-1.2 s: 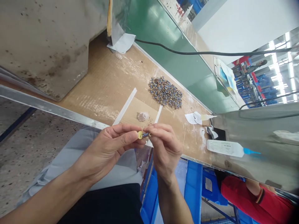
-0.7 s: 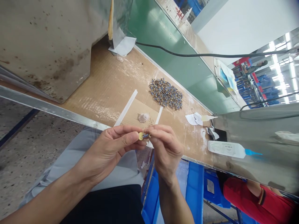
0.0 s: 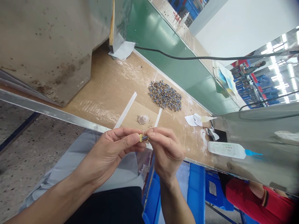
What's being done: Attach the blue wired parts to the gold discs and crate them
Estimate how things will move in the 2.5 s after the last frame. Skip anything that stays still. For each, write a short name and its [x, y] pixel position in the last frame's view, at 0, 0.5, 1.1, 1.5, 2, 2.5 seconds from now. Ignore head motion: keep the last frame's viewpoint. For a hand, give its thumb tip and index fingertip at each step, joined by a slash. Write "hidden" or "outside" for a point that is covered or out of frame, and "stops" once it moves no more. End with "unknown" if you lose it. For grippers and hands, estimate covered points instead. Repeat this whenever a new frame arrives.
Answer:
small gold disc: [141, 138] [141, 137] [147, 135] [150, 137] [150, 141] [148, 139]
small blue wired part: [145, 138] [144, 138] [149, 137] [152, 139] [151, 144] [150, 142]
left hand: [144, 135]/[143, 136] [145, 135]/[143, 136] [152, 139]/[148, 137] [157, 141]/[152, 139] [148, 145]/[149, 148] [145, 142]/[147, 144]
right hand: [151, 137]/[147, 136] [153, 139]/[149, 138] [152, 143]/[153, 140] [152, 144]/[155, 143] [149, 150]/[154, 151] [159, 146]/[159, 139]

